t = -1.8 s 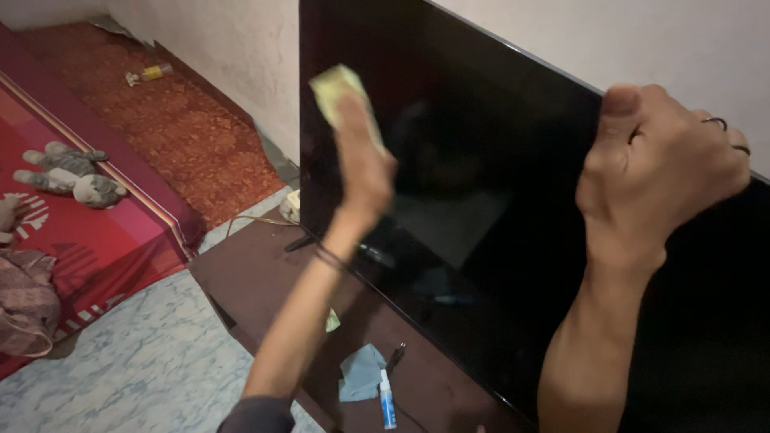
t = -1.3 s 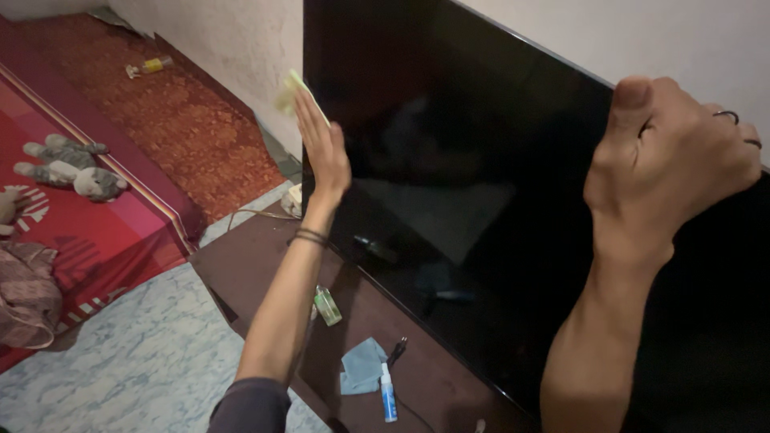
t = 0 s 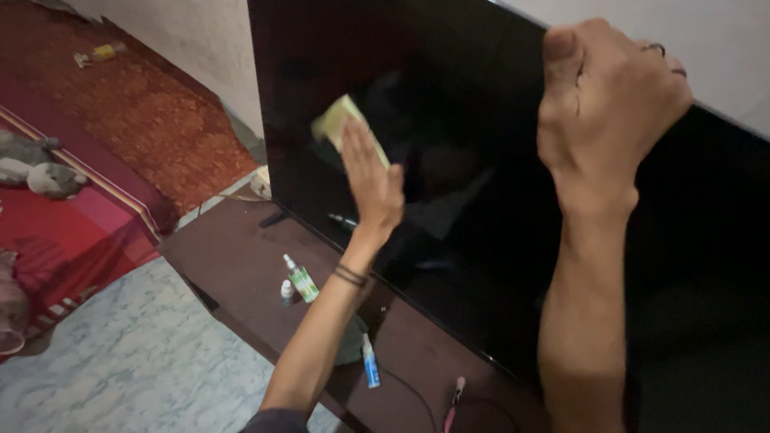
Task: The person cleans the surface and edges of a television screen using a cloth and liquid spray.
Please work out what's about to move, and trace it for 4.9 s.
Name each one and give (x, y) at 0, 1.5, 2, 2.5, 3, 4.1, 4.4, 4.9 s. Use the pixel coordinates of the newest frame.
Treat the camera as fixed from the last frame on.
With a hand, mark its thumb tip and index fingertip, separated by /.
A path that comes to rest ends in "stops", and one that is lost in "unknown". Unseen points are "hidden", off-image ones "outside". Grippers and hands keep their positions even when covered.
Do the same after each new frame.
yellow cleaning cloth: (345, 125) (340, 177) (362, 211) (343, 183) (252, 130) (313, 134) (424, 84) (304, 45)
left hand: (398, 168)/(359, 124) (377, 193)/(346, 168) (393, 233)/(365, 203) (388, 213)/(354, 180) (288, 141)/(257, 124) (366, 168)/(325, 127) (479, 171)/(441, 93) (369, 89)/(320, 38)
right hand: (556, 49)/(567, 84) (747, 152)/(741, 172) (753, 164)/(737, 151) (668, 113)/(671, 106) (513, 55)/(553, 31) (512, 28)/(529, 6) (522, 27)/(534, 6) (525, 32)/(533, 5)

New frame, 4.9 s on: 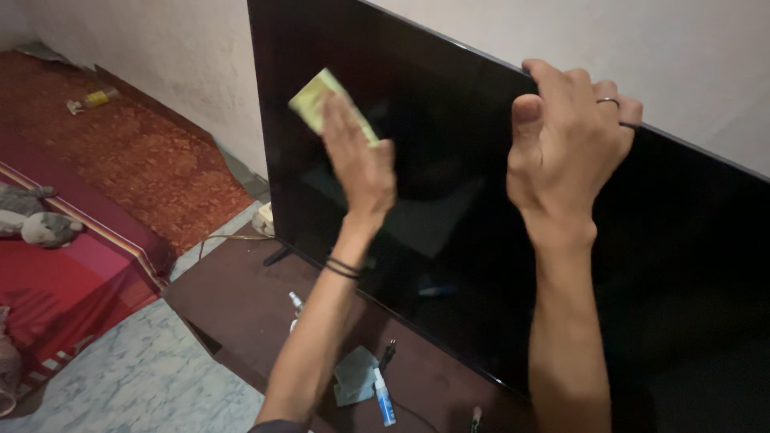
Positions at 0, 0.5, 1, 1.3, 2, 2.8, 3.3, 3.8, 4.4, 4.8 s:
yellow cleaning cloth: (325, 105) (329, 161) (418, 184) (287, 60) (411, 57) (510, 96) (255, 38) (351, 107) (306, 208) (314, 248)
left hand: (383, 140)/(338, 98) (374, 188)/(334, 153) (452, 232)/(431, 169) (348, 90)/(300, 50) (486, 137)/(434, 64) (529, 185)/(540, 121) (316, 68)/(268, 23) (393, 166)/(361, 110) (354, 225)/(319, 201) (338, 242)/(319, 241)
right hand: (528, 109)/(530, 76) (529, 110)/(533, 74) (530, 111)/(536, 75) (532, 113)/(539, 75) (539, 116)/(538, 72) (557, 126)/(531, 72) (554, 131)/(532, 74) (555, 137)/(541, 82) (546, 139)/(533, 84) (532, 144)/(519, 89)

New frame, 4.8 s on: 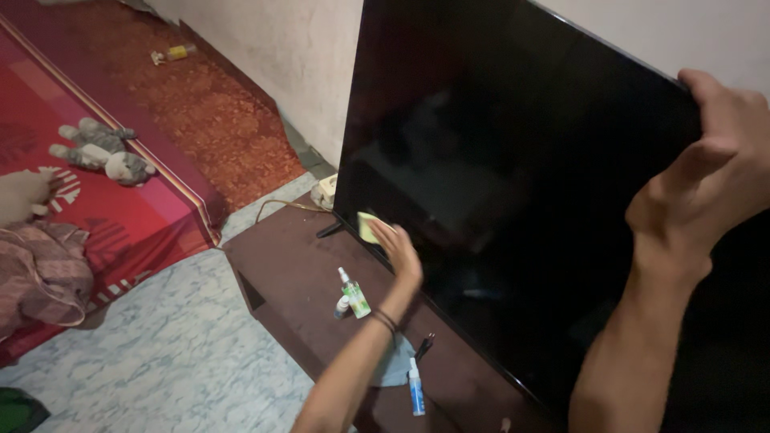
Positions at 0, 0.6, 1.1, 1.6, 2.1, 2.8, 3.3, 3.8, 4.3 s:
yellow cleaning cloth: (369, 227) (338, 200) (340, 203) (365, 226) (412, 260) (410, 240) (415, 207) (456, 208) (504, 235)
left hand: (396, 227)/(374, 221) (364, 211)/(346, 203) (358, 200)/(342, 194) (390, 232)/(369, 220) (436, 275)/(412, 253) (444, 267)/(414, 240) (454, 250)/(425, 213) (496, 266)/(470, 214) (531, 295)/(524, 235)
right hand: (707, 180)/(674, 112) (605, 172)/(653, 114) (402, 280)/(402, 269) (418, 282)/(409, 279) (453, 326)/(446, 315) (484, 350)/(472, 343) (485, 354)/(473, 342) (558, 347)/(553, 341) (628, 355)/(636, 346)

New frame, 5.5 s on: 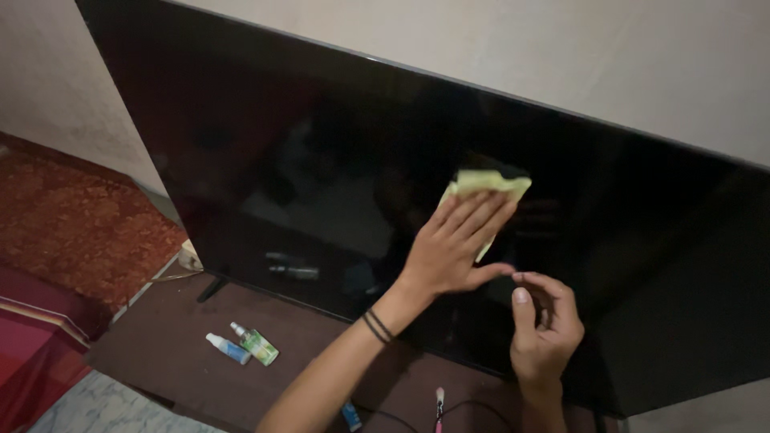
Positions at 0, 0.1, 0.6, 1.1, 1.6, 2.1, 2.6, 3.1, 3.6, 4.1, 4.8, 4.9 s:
yellow cleaning cloth: (485, 194) (465, 196) (401, 117) (331, 94) (463, 144) (600, 201) (351, 104) (504, 146) (428, 107) (281, 86) (231, 39) (158, 10)
left hand: (512, 265)/(504, 194) (494, 258)/(484, 189) (470, 198)/(424, 122) (413, 144)/(350, 89) (511, 213)/(483, 141) (619, 271)/(624, 204) (426, 159)/(373, 98) (542, 221)/(528, 149) (508, 190)/(463, 115) (354, 149)/(293, 78) (314, 109)/(250, 38) (252, 73)/(180, 3)
right hand: (521, 289)/(527, 274) (524, 290)/(530, 276) (542, 296)/(547, 283) (563, 297)/(572, 285) (573, 305)/(580, 290) (606, 311)/(613, 299) (582, 305)/(588, 294) (676, 168)/(716, 129) (647, 167)/(641, 144) (652, 176)/(638, 157) (423, 35)/(447, 75) (419, 36)/(452, 99)

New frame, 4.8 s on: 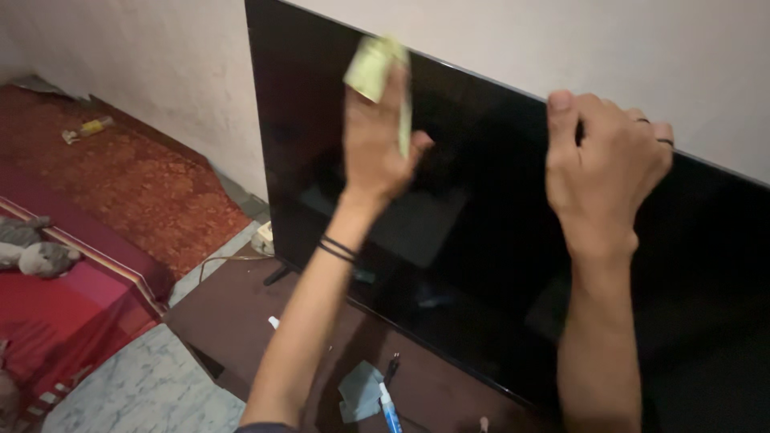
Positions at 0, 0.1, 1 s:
yellow cleaning cloth: (378, 71) (326, 40) (291, 86)
left hand: (432, 140)/(392, 72) (385, 101)/(342, 37) (351, 129)/(305, 90)
right hand: (561, 93)/(567, 129) (557, 93)/(568, 152) (567, 105)/(579, 163)

